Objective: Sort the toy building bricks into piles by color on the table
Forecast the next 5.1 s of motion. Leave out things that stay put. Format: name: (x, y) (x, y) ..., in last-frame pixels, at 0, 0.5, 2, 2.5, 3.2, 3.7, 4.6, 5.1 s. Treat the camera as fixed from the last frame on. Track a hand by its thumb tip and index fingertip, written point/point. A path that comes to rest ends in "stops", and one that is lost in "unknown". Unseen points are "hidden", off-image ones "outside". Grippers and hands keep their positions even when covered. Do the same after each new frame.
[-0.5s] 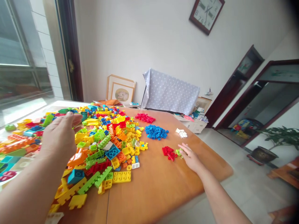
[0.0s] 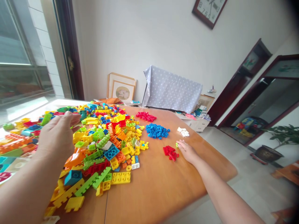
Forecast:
bunch of small lime green bricks: (178, 145) hidden (183, 149) stops
right hand: (179, 146)/(176, 142) (175, 144)/(172, 140) (89, 220)/(85, 220) (99, 182)/(94, 174) (107, 175)/(102, 162) (108, 174)/(101, 171) stops

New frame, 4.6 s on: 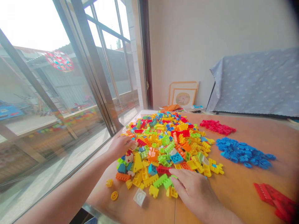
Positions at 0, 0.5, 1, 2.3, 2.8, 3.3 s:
left hand: (134, 141)/(131, 145) (131, 151)/(130, 151) (137, 139)/(134, 137) (118, 130)/(119, 131) unknown
right hand: (175, 178)/(169, 172) (175, 178)/(169, 173) (174, 174)/(170, 171) (177, 176)/(170, 171) (180, 167)/(175, 168) (180, 164)/(177, 168)

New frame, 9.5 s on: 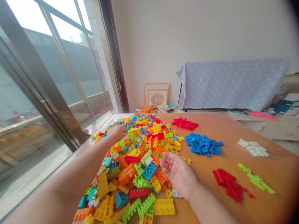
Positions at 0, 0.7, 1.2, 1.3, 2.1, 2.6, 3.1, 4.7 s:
small red brick: hidden (161, 153) (166, 160) (166, 160) (170, 164) (173, 167) stops
left hand: (128, 133)/(125, 133) (162, 152)/(164, 153) (155, 155)/(159, 153) (140, 146)/(142, 144) unknown
right hand: (170, 154)/(166, 155) (168, 159)/(165, 153) (168, 157)/(168, 158) (169, 158)/(169, 158) (168, 158)/(169, 160) stops

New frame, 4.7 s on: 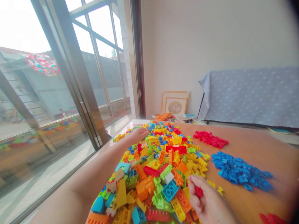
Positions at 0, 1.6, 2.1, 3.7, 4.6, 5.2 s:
left hand: (149, 133)/(148, 134) (143, 139)/(144, 135) (170, 164)/(174, 157) (145, 148)/(144, 150) (148, 143)/(150, 145) (159, 136)/(163, 131)

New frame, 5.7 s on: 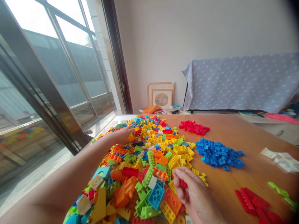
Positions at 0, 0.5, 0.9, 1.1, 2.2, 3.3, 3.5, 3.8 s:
small red brick: (184, 184) (183, 184) (183, 183) (182, 179) (196, 181) (194, 167) stops
left hand: (128, 141)/(135, 136) (132, 139)/(135, 140) (134, 138)/(135, 138) (135, 136)/(135, 137) (177, 174)/(176, 163) (135, 152)/(136, 147) (134, 152)/(136, 146) (133, 150)/(136, 146)
right hand: (178, 169)/(177, 175) (177, 169)/(179, 177) (179, 168)/(177, 175) (182, 165)/(176, 171) (191, 167)/(189, 165) (195, 159)/(192, 158) (201, 157)/(191, 156) (196, 162)/(191, 155)

